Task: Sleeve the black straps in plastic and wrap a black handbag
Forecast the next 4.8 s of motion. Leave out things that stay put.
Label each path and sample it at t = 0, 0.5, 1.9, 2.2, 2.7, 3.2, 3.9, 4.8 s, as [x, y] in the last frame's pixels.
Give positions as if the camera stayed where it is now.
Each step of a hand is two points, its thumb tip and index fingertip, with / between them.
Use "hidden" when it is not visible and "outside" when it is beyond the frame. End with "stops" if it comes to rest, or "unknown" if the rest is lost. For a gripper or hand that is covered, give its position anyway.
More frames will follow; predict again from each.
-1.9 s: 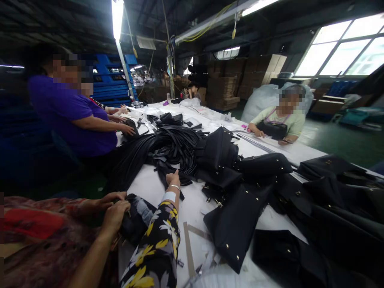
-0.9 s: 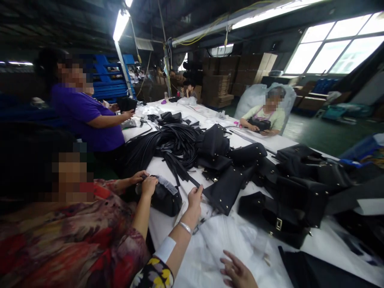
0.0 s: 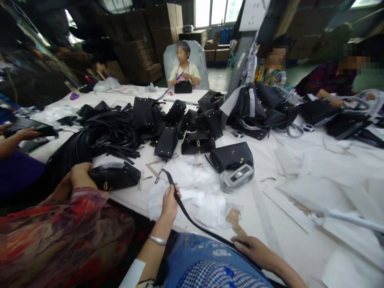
black strap: [198, 226] [216, 233] [228, 228] [230, 234] [230, 242] [224, 252] [230, 256] [240, 252]
clear plastic sleeve: hidden hidden [195, 147] [201, 154] [183, 193] [198, 190] [221, 218] [210, 200]
left hand: [174, 183]/[177, 185] [214, 207]/[215, 212] [197, 145]/[197, 147] [193, 158]/[191, 154] [181, 188]/[183, 190] [204, 185]/[204, 188] [223, 219]/[222, 216] [213, 194]/[210, 194]
right hand: [234, 242]/[231, 244] [243, 187]/[237, 188] [234, 192]/[229, 192] [239, 198]/[234, 198] [239, 206]/[234, 205] [220, 220]/[216, 207] [239, 215]/[228, 213] [256, 254]/[244, 248]

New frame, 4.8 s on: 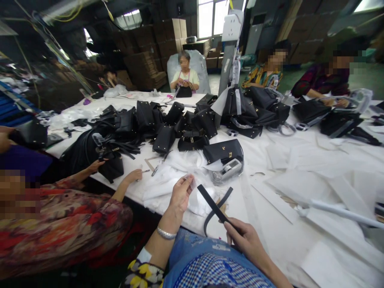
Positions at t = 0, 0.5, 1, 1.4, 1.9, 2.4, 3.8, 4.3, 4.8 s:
black strap: [213, 224] [213, 223] [219, 228] [222, 225] [207, 187] [198, 188] [180, 170] [182, 165] [174, 172]
clear plastic sleeve: [191, 181] [191, 179] [193, 178] [200, 175] [190, 157] [188, 166] [159, 165] [169, 169] [167, 167]
left hand: [193, 175]/[191, 176] [195, 174]/[192, 175] [196, 175]/[193, 174] [214, 188]/[213, 186] [207, 185]/[206, 183] [190, 179]/[191, 177] [152, 158]/[151, 158] [159, 160]/[157, 163] [152, 158]/[156, 156]
right hand: [225, 223]/[218, 222] [223, 221]/[217, 215] [224, 219]/[218, 214] [219, 199]/[219, 185] [211, 194]/[215, 173] [192, 188]/[196, 170] [178, 171]/[184, 159] [180, 160]/[180, 146] [170, 174]/[169, 159]

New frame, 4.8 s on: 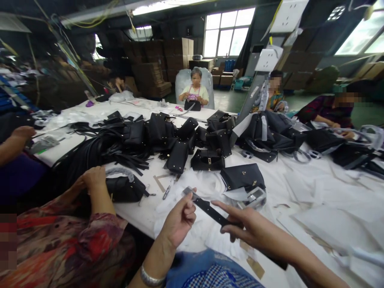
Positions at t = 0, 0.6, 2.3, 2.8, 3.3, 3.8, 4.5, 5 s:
black strap: [197, 202] [207, 210] [170, 194] stops
clear plastic sleeve: [187, 194] [213, 201] [170, 194] stops
black strap: hidden hidden [130, 159] [143, 166] [161, 175] [170, 189] [197, 212] [231, 234]
left hand: [190, 195]/[192, 191] [214, 218]/[211, 229] [151, 160]/[148, 159] unknown
right hand: [228, 230]/[215, 202] [231, 171]/[231, 172] [200, 206]/[201, 207] unknown

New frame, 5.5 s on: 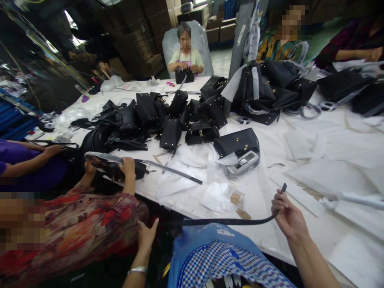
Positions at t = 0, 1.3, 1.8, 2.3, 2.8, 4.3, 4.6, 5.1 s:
black strap: [219, 222] [180, 218] [193, 217] [201, 219] [200, 216] [201, 222] [193, 216] [192, 205]
clear plastic sleeve: hidden [183, 186] [191, 198] [197, 197] [197, 190] [204, 193] [196, 176] [190, 167]
left hand: [158, 216]/[145, 214] [186, 178]/[188, 180] [194, 199]/[198, 194] [199, 197]/[201, 196] [199, 187]/[198, 188] [205, 196]/[206, 197] [199, 186]/[200, 185] [193, 179]/[193, 179]
right hand: [280, 195]/[280, 191] [179, 207]/[179, 211] [194, 198]/[193, 200] [204, 198]/[203, 199] [200, 208]/[198, 214] [203, 201]/[208, 196] [201, 208]/[207, 194] [198, 209]/[203, 193]

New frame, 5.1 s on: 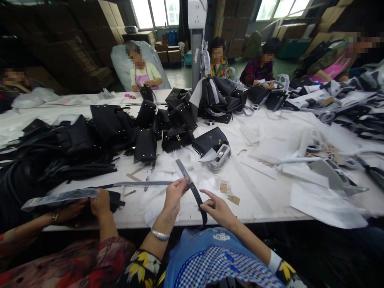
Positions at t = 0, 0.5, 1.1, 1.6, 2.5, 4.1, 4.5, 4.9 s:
black strap: [199, 202] [192, 191] [190, 182] [191, 175] [196, 178] [162, 185] stops
clear plastic sleeve: [182, 169] [179, 170] [173, 166] [170, 163] [193, 177] [162, 185] stops
left hand: [189, 179]/[188, 179] [185, 176]/[184, 176] [185, 175]/[184, 176] [196, 171]/[193, 172] [214, 178]/[213, 181] unknown
right hand: [202, 206]/[200, 191] [197, 203]/[193, 191] [197, 191]/[194, 175] [210, 182]/[201, 169] [210, 164]/[203, 172] unknown

